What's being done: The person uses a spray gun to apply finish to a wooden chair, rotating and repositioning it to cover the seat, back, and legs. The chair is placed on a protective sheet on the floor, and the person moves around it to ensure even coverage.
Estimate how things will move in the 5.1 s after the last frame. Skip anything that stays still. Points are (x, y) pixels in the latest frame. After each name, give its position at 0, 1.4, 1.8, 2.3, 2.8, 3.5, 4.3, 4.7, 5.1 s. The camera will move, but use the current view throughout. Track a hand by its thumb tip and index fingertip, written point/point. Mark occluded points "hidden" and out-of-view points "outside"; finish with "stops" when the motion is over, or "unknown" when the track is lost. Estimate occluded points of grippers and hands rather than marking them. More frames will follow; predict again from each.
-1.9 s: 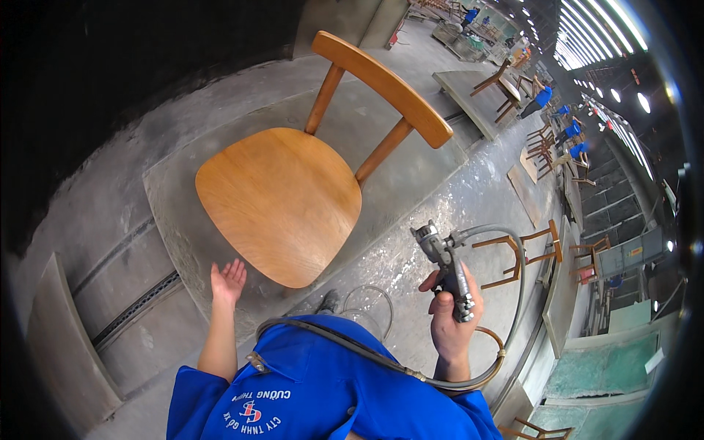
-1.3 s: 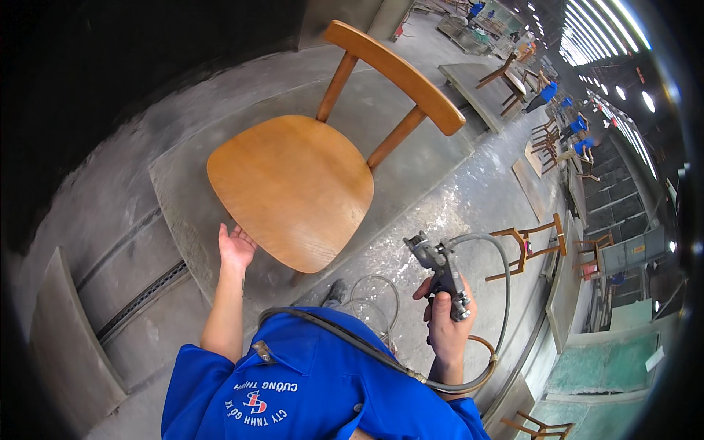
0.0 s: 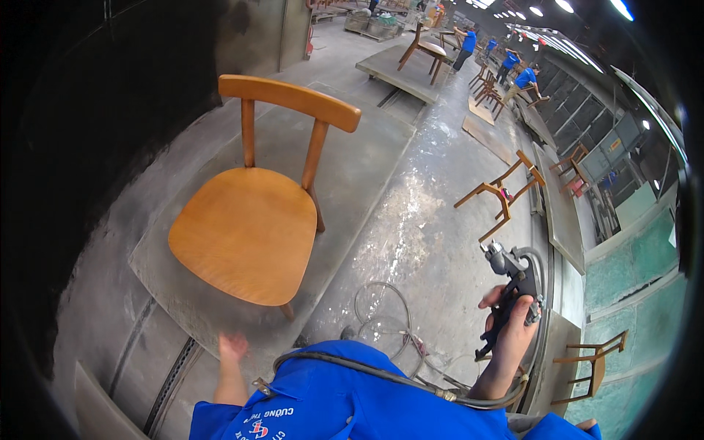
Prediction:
wooden chair: (251, 218) (251, 218) (249, 216) (237, 232) (218, 228) (241, 208) (238, 203) (248, 201) (273, 212)
metal spray gun: (513, 284) (372, 30) (552, 193) (539, 202) (421, 206) (385, 184) (342, 224) (329, 256) (411, 199)
gray spray hose: (444, 394) (412, 321) (457, 378) (460, 355) (427, 334) (407, 322) (389, 335) (383, 347) (410, 322)
left hand: (216, 331)/(229, 334) (192, 303)/(207, 290) (184, 260)/(197, 252) (167, 286)/(179, 278) (202, 307)/(210, 295) (264, 273)/(268, 267) (275, 248)/(279, 239) (293, 244)/(303, 241) (316, 264)/(335, 261)
right hand: (532, 297)/(506, 286) outside/(368, 40) (588, 187)/(542, 200) (571, 236)/(522, 214) (431, 236)/(416, 198) (384, 202)/(378, 181) (360, 259)/(337, 218) (350, 301)/(328, 241) (420, 204)/(402, 209)

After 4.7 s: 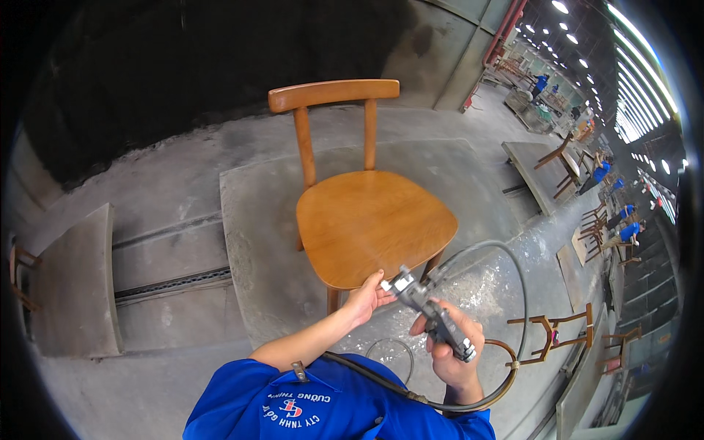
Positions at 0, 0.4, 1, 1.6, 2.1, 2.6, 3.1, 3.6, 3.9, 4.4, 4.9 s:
wooden chair: (368, 213) (385, 233) (412, 202) (415, 191) stops
metal spray gun: (429, 310) (500, 302) (493, 365) (460, 391) (439, 373) (385, 363) (328, 315) (302, 291) (294, 293) (285, 301) (254, 303)
gray spray hose: (417, 398) (436, 392) (465, 419) (447, 438) (412, 436) (345, 437) (317, 421) (303, 401) (294, 398) (251, 402) (235, 401)
left hand: (380, 271)/(388, 274) (385, 299)/(398, 306) (420, 251)/(422, 263) (256, 346)/(257, 350) (313, 299)/(311, 298) (232, 330)/(234, 335) (234, 318)/(235, 317) (218, 353)/(222, 355) (215, 341)/(219, 343) (218, 332)/(223, 337) (214, 322)/(221, 325)
right hand: (424, 352)/(433, 298) (505, 310)/(487, 305) (494, 371)/(485, 361) (455, 397)/(457, 389) (424, 388)/(442, 369) (365, 378)/(393, 357) (315, 326)/(336, 295) (290, 302)/(307, 274) (285, 303)/(300, 275) (279, 315)/(290, 277) (242, 319)/(255, 280)

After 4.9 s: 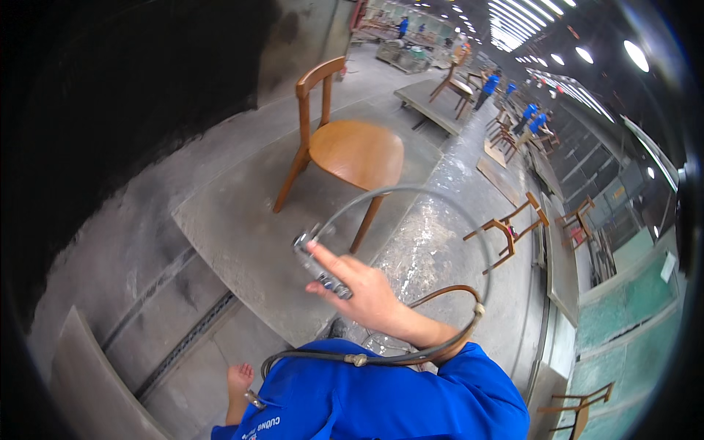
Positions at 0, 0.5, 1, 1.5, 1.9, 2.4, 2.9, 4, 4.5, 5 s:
metal spray gun: (319, 264) (302, 318) (298, 331) (292, 342) (291, 346) (287, 349) (283, 353) (277, 363) stops
gray spray hose: (355, 360) (340, 350) (333, 352) (329, 360) (327, 365) (322, 368) (319, 371) (315, 378) (312, 382) (309, 386)
left hand: (233, 363)/(239, 362) (263, 315)/(270, 315) (281, 328)/(294, 332) (273, 332)/(285, 335) (275, 342)/(286, 342) (275, 348)/(282, 346) (271, 348)/(277, 348) (267, 355)/(276, 351) (264, 358)/(273, 352) (266, 371)/(275, 357)
right hand: (312, 289)/(313, 243) (297, 329)/(291, 310) (294, 344)/(289, 320) (290, 356)/(282, 331) (289, 359)/(284, 336) (284, 362)/(280, 342) (281, 368)/(277, 348) (275, 377)/(269, 357) (271, 380)/(263, 358) (269, 383)/(261, 361)

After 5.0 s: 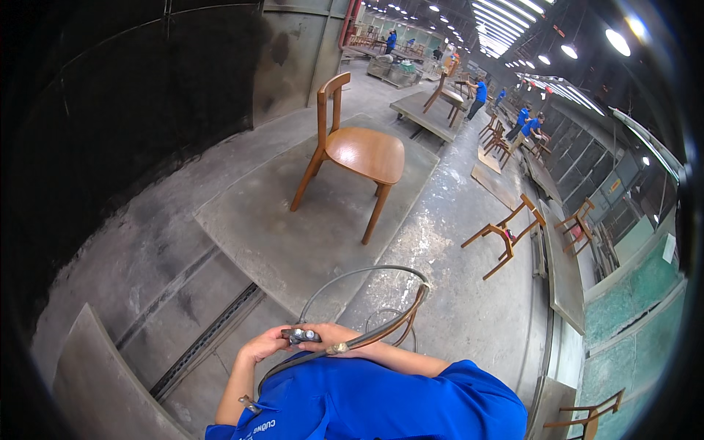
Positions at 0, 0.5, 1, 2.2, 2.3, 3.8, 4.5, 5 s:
metal spray gun: (301, 335) (301, 336) (296, 337) (288, 344) (288, 344) (276, 357) (276, 359) (266, 349)
gray spray hose: (338, 349) (340, 355) (335, 357) (331, 365) (330, 365) (313, 379) (313, 377) (294, 373)
left hand: (293, 345)/(301, 332) (304, 341)/(304, 332) (298, 341)/(296, 335) (286, 345)/(281, 343) (286, 346)/(280, 344) (267, 331)/(275, 344) (252, 326)/(262, 335) (243, 329)/(249, 332)
right hand: (300, 347)/(290, 328) (300, 346)/(293, 329) (297, 350)/(290, 330) (288, 359)/(293, 349) (287, 359)/(292, 349) (282, 367)/(280, 348) (274, 371)/(284, 360) (267, 362)/(274, 355)

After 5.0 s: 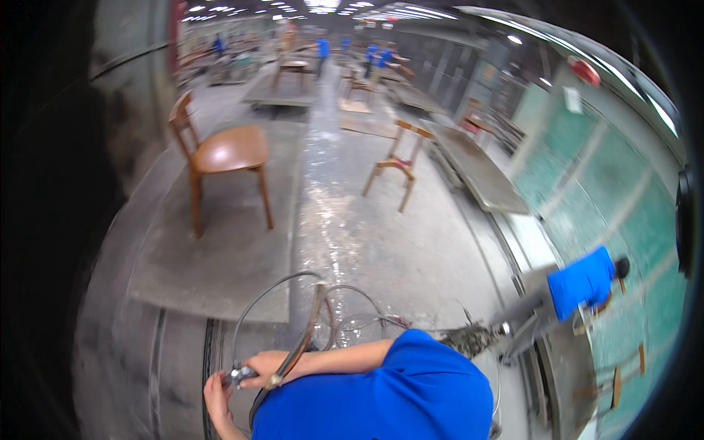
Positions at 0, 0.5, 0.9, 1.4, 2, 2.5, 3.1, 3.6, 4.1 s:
metal spray gun: (239, 375) (252, 374) (263, 371) (329, 338) (379, 294) (366, 227) (395, 194) (469, 206) (517, 261)
gray spray hose: (275, 381) (283, 387) (288, 380) (349, 354) (407, 312) (390, 243) (399, 216) (459, 228) (499, 243)
left hand: (217, 374)/(224, 373) (237, 366)/(250, 373) (244, 353)/(255, 364) (302, 331)/(311, 339) (314, 305)/(322, 305) (333, 248)/(338, 251) (357, 219)/(353, 228) (436, 181)/(431, 185) (493, 205)/(492, 208)
right hand: (246, 385)/(250, 376) (257, 385)/(257, 377) (274, 385)/(269, 371) (337, 350)/(337, 343) (387, 296)/(381, 309) (372, 225)/(369, 240) (398, 193)/(388, 207) (473, 204)/(463, 205) (520, 264)/(514, 259)

